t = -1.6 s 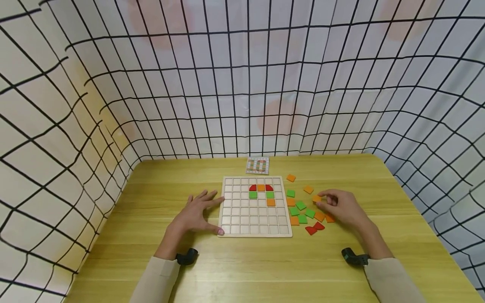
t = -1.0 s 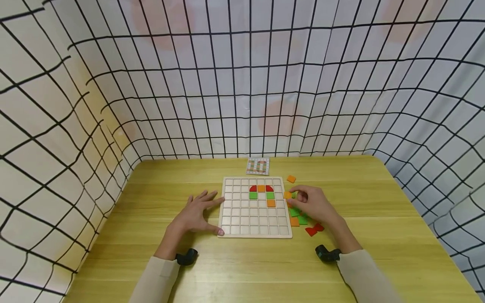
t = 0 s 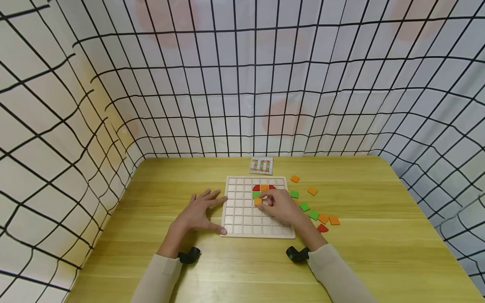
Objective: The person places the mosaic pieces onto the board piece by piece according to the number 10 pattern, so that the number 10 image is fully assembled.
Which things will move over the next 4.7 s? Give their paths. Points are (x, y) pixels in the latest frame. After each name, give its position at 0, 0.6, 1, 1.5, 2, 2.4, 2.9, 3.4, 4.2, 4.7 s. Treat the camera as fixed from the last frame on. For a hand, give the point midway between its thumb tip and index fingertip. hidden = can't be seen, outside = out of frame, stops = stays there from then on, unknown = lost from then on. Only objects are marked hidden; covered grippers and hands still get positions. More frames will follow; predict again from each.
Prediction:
right hand: (261, 202) (259, 202) (265, 200) (289, 195) (304, 202) (311, 203) (308, 204) (307, 206) (307, 206) (301, 207)

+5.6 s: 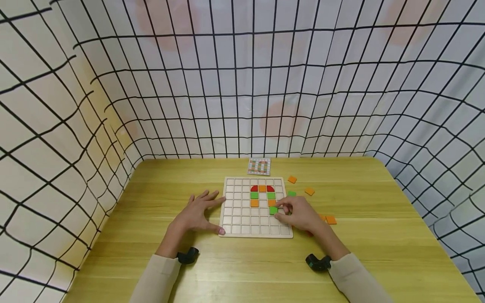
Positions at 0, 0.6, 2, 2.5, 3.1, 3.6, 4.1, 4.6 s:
green square tile: hidden hidden (310, 215) (312, 212) (313, 210) (313, 207) (300, 205) (275, 206)
right hand: (278, 213) (277, 213) (307, 215) (312, 212) (316, 213) (316, 210) (303, 207) (277, 208)

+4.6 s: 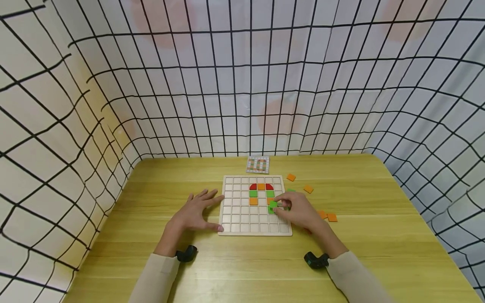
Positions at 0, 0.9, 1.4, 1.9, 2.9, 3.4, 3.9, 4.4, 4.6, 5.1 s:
green square tile: (274, 205) (254, 209) stops
red quarter-circle tile: (319, 225) (319, 225) (319, 225) (319, 225) (319, 224) (319, 224) (318, 221) (318, 221) (317, 220) (308, 214)
right hand: (276, 206) (258, 210) (257, 210) (265, 206) (310, 214) (320, 224) (318, 222) (318, 222) (317, 222) (309, 216)

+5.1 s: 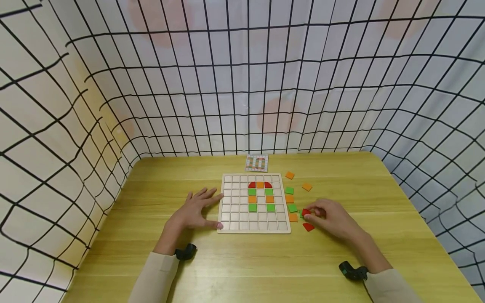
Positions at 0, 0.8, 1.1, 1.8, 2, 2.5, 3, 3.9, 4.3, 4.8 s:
red quarter-circle tile: (306, 212) (278, 211) (273, 214) stops
orange square tile: (330, 215) (330, 215) (330, 215) (330, 215) (330, 215) (330, 215) (330, 215) (330, 215) (330, 213) (310, 204)
right hand: (307, 214) (280, 214) (275, 217) (274, 216) (275, 214) (297, 209) (322, 212) (330, 216) (330, 213) (311, 207)

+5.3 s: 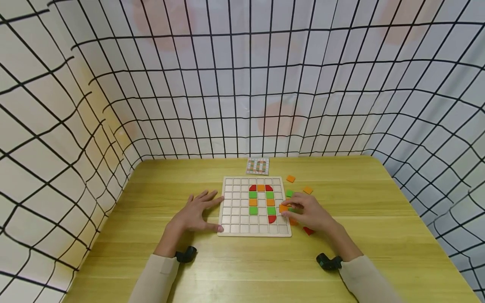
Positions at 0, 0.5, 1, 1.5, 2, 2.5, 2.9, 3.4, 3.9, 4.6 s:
orange square tile: (283, 209) (267, 213) (263, 218) stops
red quarter-circle tile: (308, 231) (308, 231) (308, 231) (308, 231) (308, 231) (308, 231) (309, 229) (311, 226) (311, 223) (313, 221)
right hand: (285, 211) (268, 215) (264, 219) (264, 219) (276, 214) (298, 216) (313, 228) (313, 224) (311, 223) (316, 223)

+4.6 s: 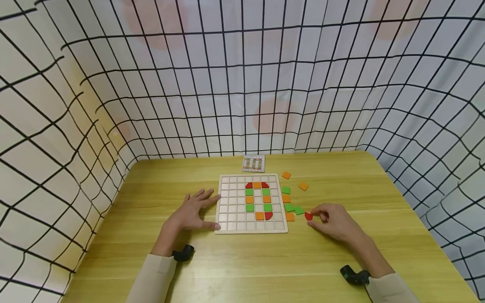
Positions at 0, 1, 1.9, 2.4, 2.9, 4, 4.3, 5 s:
red quarter-circle tile: (308, 216) (286, 209) (252, 214) stops
right hand: (312, 219) (289, 212) (255, 216) (254, 217) (257, 213) (317, 206) (319, 211) (315, 205)

